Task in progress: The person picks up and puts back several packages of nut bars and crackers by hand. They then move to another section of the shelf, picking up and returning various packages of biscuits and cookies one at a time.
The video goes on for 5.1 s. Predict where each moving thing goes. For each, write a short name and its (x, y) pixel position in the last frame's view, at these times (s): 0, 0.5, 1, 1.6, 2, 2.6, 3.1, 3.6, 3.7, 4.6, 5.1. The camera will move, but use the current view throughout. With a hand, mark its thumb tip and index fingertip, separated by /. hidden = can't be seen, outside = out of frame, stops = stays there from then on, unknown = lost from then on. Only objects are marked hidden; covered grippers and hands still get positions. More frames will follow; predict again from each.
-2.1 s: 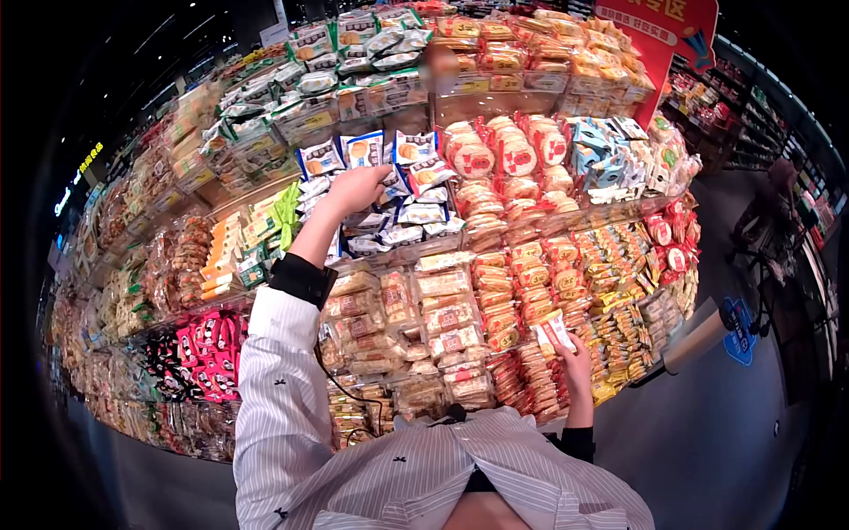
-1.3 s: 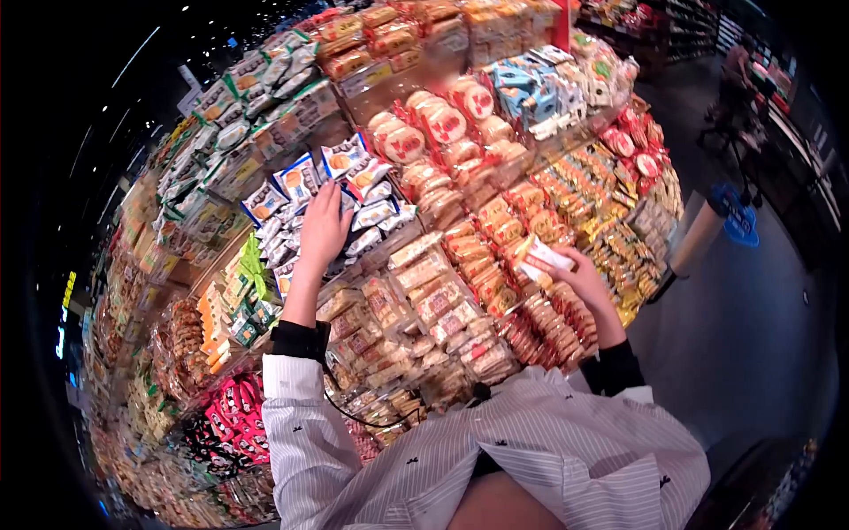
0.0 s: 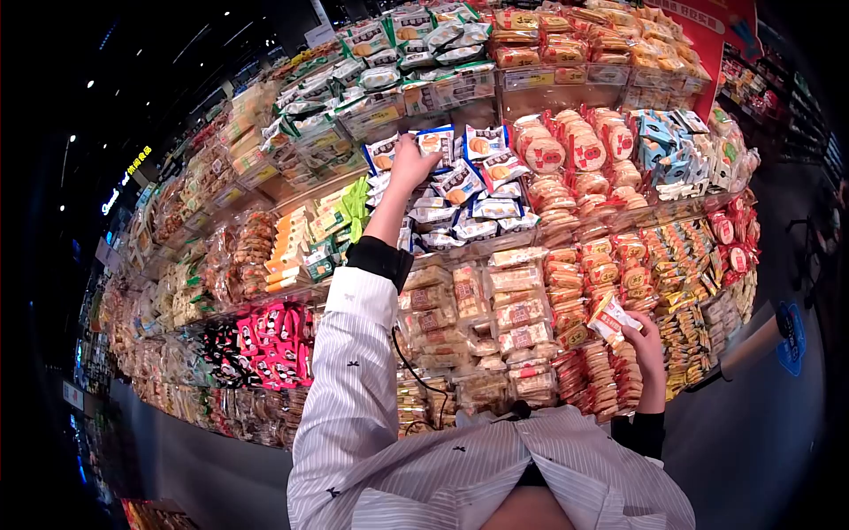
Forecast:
orange and white snack packet: (612, 321) (616, 326) (626, 322) (638, 326) (674, 338) (670, 330) (675, 337) (677, 343) (678, 343) (671, 345) (671, 344)
blue and white biscuit packet: (458, 184) (458, 184) (458, 184) (467, 181) (411, 142) (392, 161) (385, 174) stops
blue and white biscuit packet: hidden hidden hidden hidden (431, 219) (431, 219) (431, 219) (449, 209) (461, 198) (486, 200) (495, 195)
left hand: (437, 149)/(413, 129) (427, 155)/(445, 137) (438, 155)/(416, 124) (463, 184)/(455, 160) (403, 141)/(399, 125) (389, 156)/(390, 138) (432, 212)/(437, 195) (451, 198)/(444, 191) (460, 182)/(452, 178) (489, 206)/(490, 183) (489, 191)/(482, 183)
right hand: (623, 324)/(622, 312) (628, 327)/(626, 315) (636, 329)/(635, 317) (646, 329)/(647, 319) (679, 343)/(683, 335) (676, 336)/(680, 328) (682, 343)/(686, 336) (683, 347)/(688, 340) (683, 348)/(688, 341) (677, 351)/(682, 343) (676, 349)/(680, 342)

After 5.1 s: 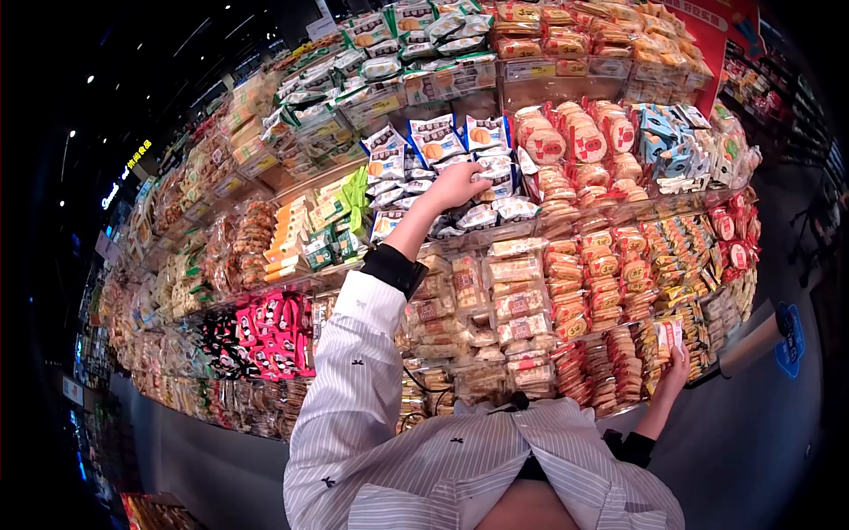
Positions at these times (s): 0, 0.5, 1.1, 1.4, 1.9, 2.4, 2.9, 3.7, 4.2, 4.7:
red and white biscuit packet: (525, 162) (525, 162) (534, 190) (523, 185) (500, 142) (490, 129) (488, 135) stops
left hand: (489, 181)/(482, 173) (484, 180)/(483, 165) (523, 192)/(534, 181) (507, 186)/(511, 175) (496, 154)/(492, 139) (515, 153)/(499, 143) (488, 178)/(473, 169) (449, 186)/(446, 172) (421, 198)/(415, 186) (390, 223)/(389, 210)

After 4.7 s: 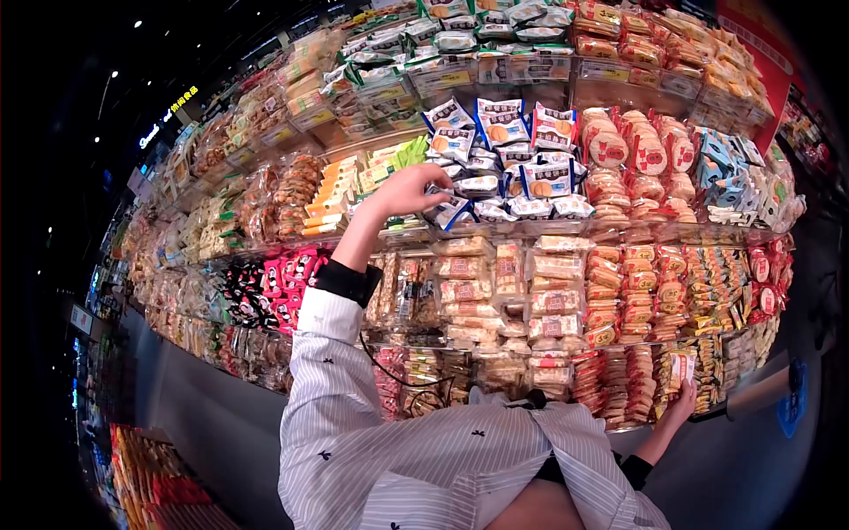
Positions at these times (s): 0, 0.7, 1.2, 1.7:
blue and white biscuit packet: (447, 212) (454, 210) (460, 193) (465, 178)
left hand: (446, 196)/(446, 183) (473, 199)/(476, 178) unknown

